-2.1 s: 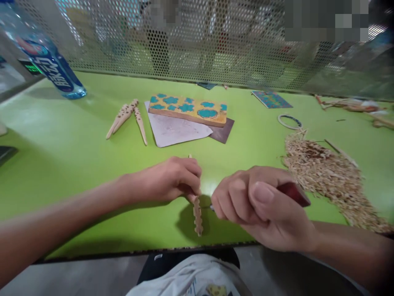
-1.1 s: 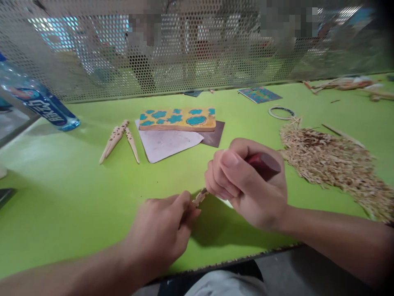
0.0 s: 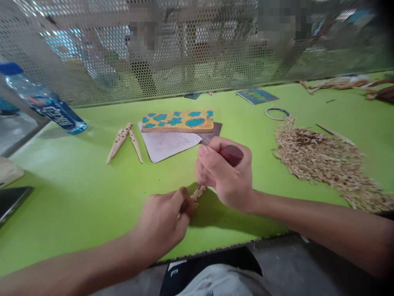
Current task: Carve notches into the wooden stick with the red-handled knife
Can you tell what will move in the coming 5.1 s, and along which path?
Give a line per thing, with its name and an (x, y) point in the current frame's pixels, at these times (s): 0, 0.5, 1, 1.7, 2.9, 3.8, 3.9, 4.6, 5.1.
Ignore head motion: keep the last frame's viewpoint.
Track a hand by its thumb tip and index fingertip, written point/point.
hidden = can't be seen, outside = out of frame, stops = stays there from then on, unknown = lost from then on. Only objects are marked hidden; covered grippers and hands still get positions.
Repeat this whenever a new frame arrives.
red-handled carving knife: (220, 163) (217, 158) (224, 166) (222, 181) (224, 166) (220, 176) (219, 163) (223, 166) (226, 168)
left hand: (187, 201)/(184, 209) (188, 201)/(188, 210) (190, 202)/(188, 210) (189, 205)/(192, 214) (191, 204)/(191, 217) (188, 202)/(189, 209) (190, 201)/(190, 210) (191, 202)/(190, 212) (190, 204)/(191, 218)
right hand: (195, 152)/(214, 174) (186, 150)/(212, 168) (203, 153)/(221, 176) (200, 165)/(230, 193) (210, 144)/(234, 171) (194, 165)/(212, 184) (197, 148)/(215, 170) (208, 149)/(232, 176) (205, 146)/(234, 174)

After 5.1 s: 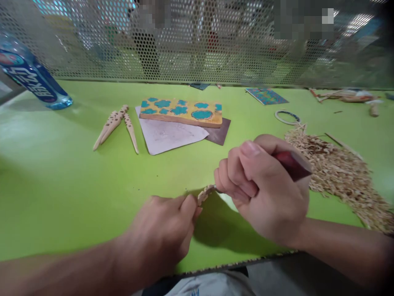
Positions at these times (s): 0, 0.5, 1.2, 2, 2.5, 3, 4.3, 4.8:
notched wooden stick: (202, 197) (200, 195) (200, 197) (201, 197) (201, 198) (200, 197) (198, 201) (193, 199)
red-handled carving knife: (259, 174) (261, 253) (269, 162) (263, 172) (261, 173) (254, 165) (266, 184) (258, 196)
left hand: (191, 208)/(190, 224) (178, 220)/(186, 223) (195, 206)/(189, 216) (194, 207)/(190, 219) (195, 207)/(190, 221) (192, 207)/(189, 218) (186, 196)/(188, 207) (187, 197)/(184, 204)
right hand: (235, 141)/(264, 182) (198, 252)/(247, 258) (269, 118)/(278, 158) (251, 140)/(270, 181) (254, 140)/(273, 182) (235, 134)/(252, 166) unknown

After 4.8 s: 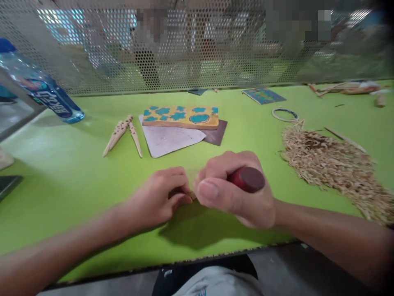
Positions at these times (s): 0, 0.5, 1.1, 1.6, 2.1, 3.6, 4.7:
notched wooden stick: (193, 196) (198, 196) (199, 197) (199, 196) (199, 197) (194, 187) (198, 196)
red-handled carving knife: (233, 183) (237, 169) (249, 170) (241, 171) (239, 172) (248, 153) (243, 175)
left hand: (187, 194)/(184, 200) (185, 195)/(184, 199) (186, 193)/(182, 202) (187, 193)/(183, 201) (187, 194)/(188, 202) (187, 189)/(187, 191) (190, 196)/(187, 198)
right hand: (191, 204)/(233, 205) (222, 146)/(244, 178) (249, 144)/(271, 183) (227, 151)/(256, 186) (225, 150)/(259, 187) (258, 98)/(254, 142) (244, 155)/(248, 188)

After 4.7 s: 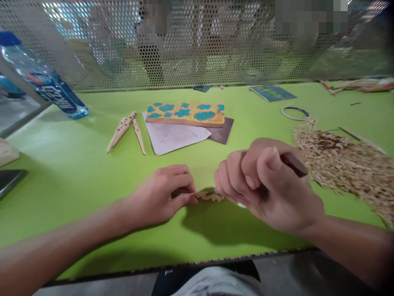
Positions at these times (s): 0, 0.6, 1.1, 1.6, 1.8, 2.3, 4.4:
red-handled carving knife: (259, 176) (258, 184) (260, 239) (225, 237) (221, 237) (251, 237) (241, 169)
right hand: (265, 153)/(263, 191) (251, 174)/(258, 207) (221, 268)/(281, 284) outside outside/(230, 289) (232, 273)/(267, 279) (236, 139)/(249, 179)

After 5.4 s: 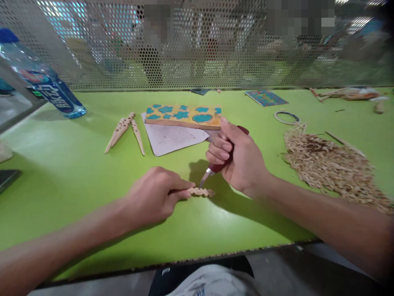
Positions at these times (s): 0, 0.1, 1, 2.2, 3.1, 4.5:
red-handled carving knife: (223, 158) (226, 159) (229, 163) (245, 168) (223, 164) (209, 183)
left hand: (189, 190)/(192, 195) (191, 190)/(188, 198) (184, 195)/(167, 207) (187, 192)/(171, 203) stops
right hand: (225, 107)/(231, 143) (229, 108)/(235, 147) (237, 106)/(236, 148) (244, 132)/(256, 169) (227, 113)/(237, 143) (208, 182)/(208, 187)

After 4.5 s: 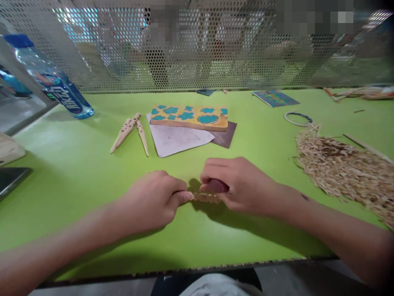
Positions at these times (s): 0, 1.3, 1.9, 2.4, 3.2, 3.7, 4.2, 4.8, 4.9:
notched wooden stick: (199, 197) (199, 198) (198, 196) (190, 182) (192, 211) (206, 166) (222, 199) (221, 199) (218, 199)
red-handled carving knife: (214, 187) (260, 194) (245, 165) (235, 171) (210, 183) (237, 141) (266, 177) (254, 177) (250, 179)
left hand: (190, 193)/(172, 207) (189, 193)/(173, 207) (191, 193)/(171, 204) (184, 181)/(182, 184) (201, 168)/(197, 158) (191, 188)/(185, 196) (196, 189)/(200, 198) (196, 194)/(201, 201) (196, 193)/(200, 201)
right hand: (213, 185)/(213, 191) (246, 193)/(247, 224) (254, 115)/(251, 158) (204, 177)/(210, 177) (187, 200)/(194, 192) (219, 145)/(221, 141) (275, 137)/(278, 193) (254, 149)/(257, 198) (242, 149)/(254, 196)

